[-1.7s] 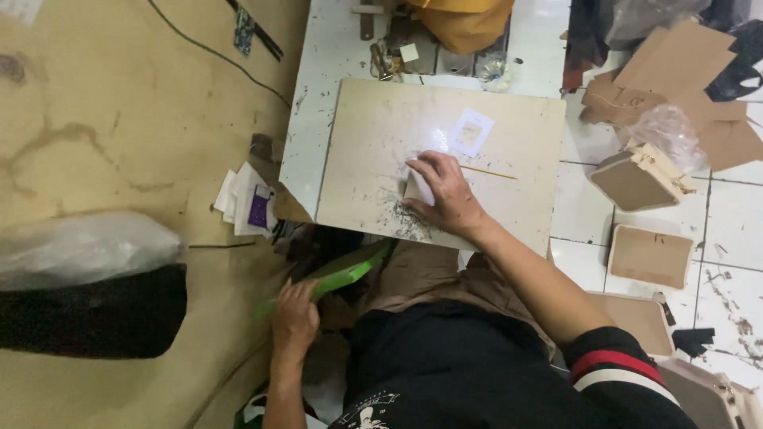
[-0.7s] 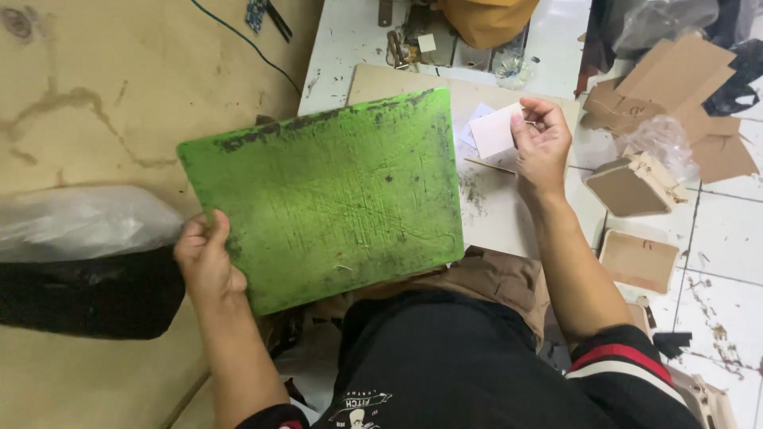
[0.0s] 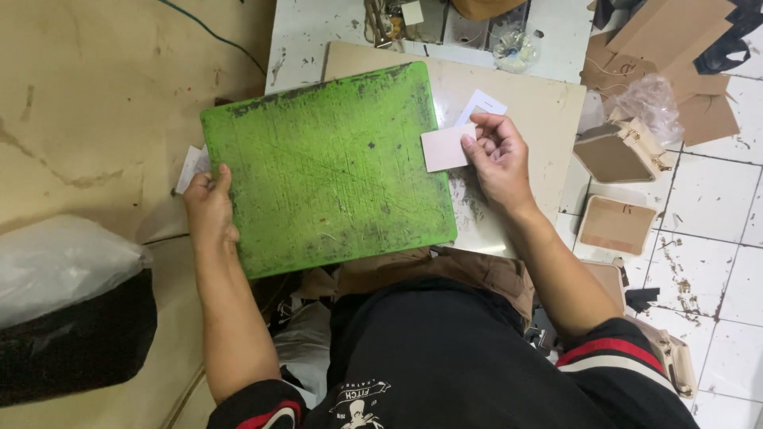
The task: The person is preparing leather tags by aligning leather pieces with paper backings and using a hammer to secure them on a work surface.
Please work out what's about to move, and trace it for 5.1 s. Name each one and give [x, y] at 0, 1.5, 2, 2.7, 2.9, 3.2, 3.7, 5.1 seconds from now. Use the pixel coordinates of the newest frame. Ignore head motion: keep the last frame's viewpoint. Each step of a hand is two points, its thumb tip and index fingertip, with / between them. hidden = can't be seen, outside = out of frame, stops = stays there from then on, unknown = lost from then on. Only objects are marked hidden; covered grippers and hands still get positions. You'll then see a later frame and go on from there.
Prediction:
pale pink leather piece: [448, 148] [435, 184] stops
small metal punch: hidden hidden hidden [520, 117] [441, 135] [421, 143] stops
left hand: [217, 168]/[219, 179] [444, 207]/[424, 138] [446, 199]/[428, 129] [441, 181]/[425, 124] [452, 152]/[446, 115] [432, 149]/[432, 134] stops
right hand: [467, 138]/[477, 117] outside outside [508, 125]/[523, 116] [442, 148]/[442, 136] [477, 120]/[472, 114] [499, 128]/[499, 127] [500, 132]/[503, 125]

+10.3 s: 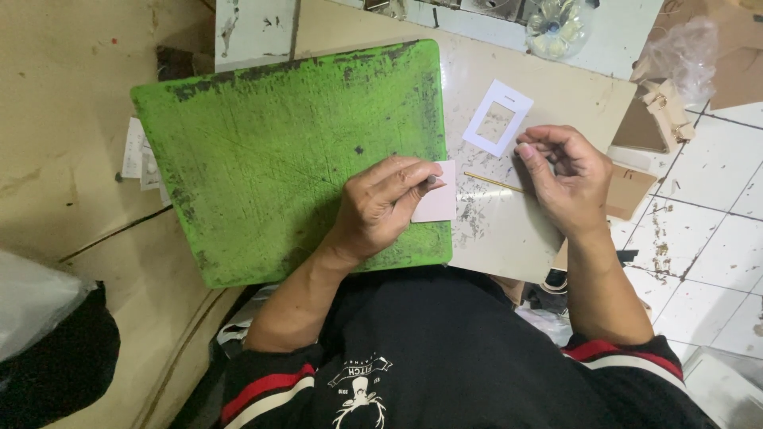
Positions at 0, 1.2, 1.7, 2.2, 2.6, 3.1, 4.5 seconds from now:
small metal punch: [430, 180] [442, 185] [441, 179] [440, 182] [443, 180] [445, 178] [446, 173]
dark ball-peen hammer: hidden hidden hidden hidden [591, 140] [528, 190] [549, 146]

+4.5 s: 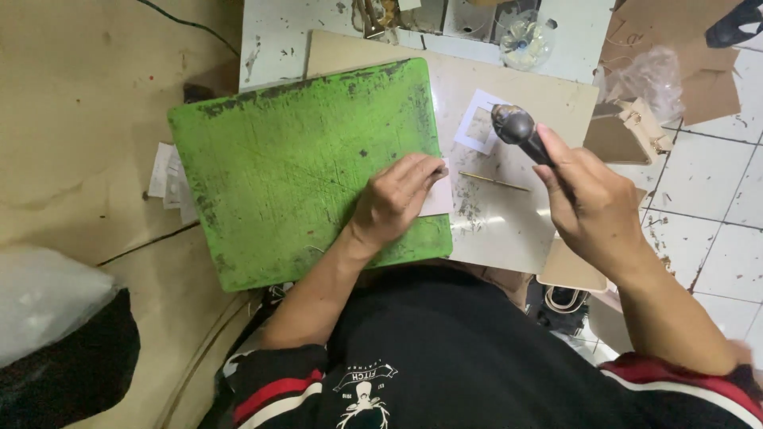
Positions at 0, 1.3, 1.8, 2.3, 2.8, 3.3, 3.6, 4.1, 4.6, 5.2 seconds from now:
small metal punch: [441, 169] [426, 163] [428, 164] [429, 168] [427, 167] [429, 168] [432, 171] [432, 171] hidden hidden
dark ball-peen hammer: [527, 137] [540, 127] [541, 127] [542, 128] [542, 128] [543, 128] [542, 129] [542, 141] [473, 181] [486, 196]
right hand: [543, 171]/[542, 130] [548, 154]/[553, 122] [547, 154]/[553, 122] [548, 155]/[553, 123] [548, 155]/[554, 121] [548, 155]/[554, 122] [548, 156]/[554, 124] [552, 175]/[556, 135] [508, 210]/[503, 171] [542, 219]/[526, 197]

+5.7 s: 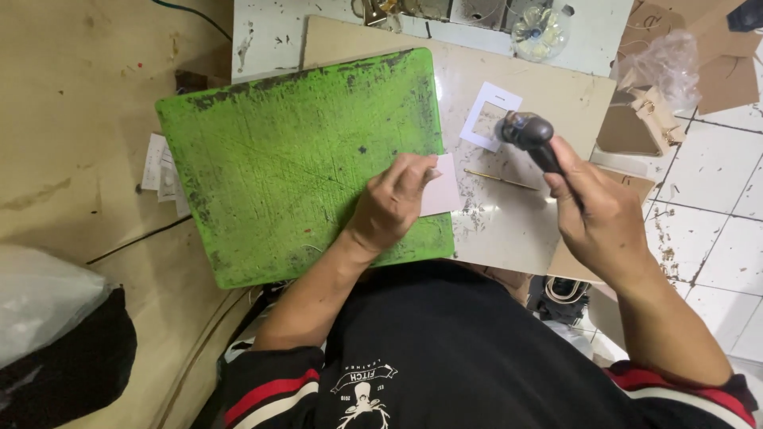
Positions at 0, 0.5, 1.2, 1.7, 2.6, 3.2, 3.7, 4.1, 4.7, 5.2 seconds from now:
small metal punch: [429, 173] [414, 157] [426, 164] [423, 161] [435, 170] [436, 170] [438, 170] [438, 170] [427, 169] [431, 169]
dark ball-peen hammer: [536, 143] [557, 121] [555, 121] [555, 119] [555, 121] [469, 185] [484, 205] [513, 157] [538, 144] [533, 145]
right hand: [553, 180]/[553, 137] [565, 153]/[572, 118] [561, 150]/[570, 114] [562, 149]/[570, 113] [566, 153]/[571, 116] [517, 215]/[504, 176] [539, 231]/[525, 196] [547, 200]/[554, 157] [561, 183]/[559, 137] [554, 187]/[553, 140]

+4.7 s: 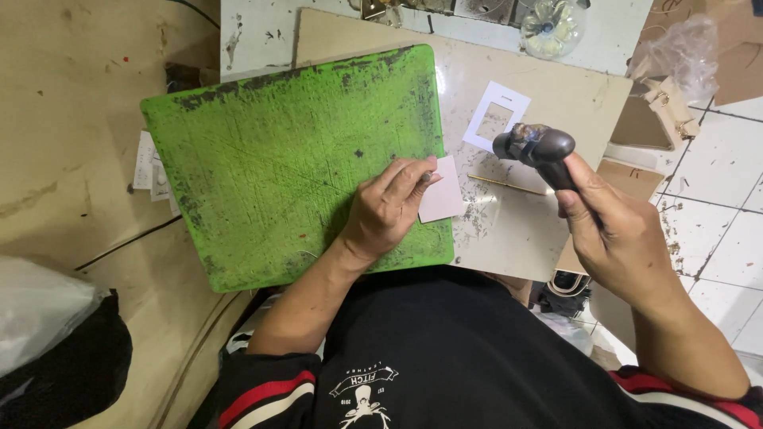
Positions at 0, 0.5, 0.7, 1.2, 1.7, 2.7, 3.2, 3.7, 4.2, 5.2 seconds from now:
dark ball-peen hammer: [544, 155] [538, 156] [538, 157] [534, 164] [470, 206] [524, 160] [523, 159] [522, 161] [500, 188] [451, 187]
right hand: [566, 197]/[567, 149] [559, 201]/[560, 153] [559, 201]/[560, 155] [557, 211]/[557, 165] [526, 230]/[509, 200] [548, 205]/[545, 160] [543, 203]/[542, 159] [544, 205]/[543, 162] [535, 229]/[537, 190] [501, 207]/[474, 168]

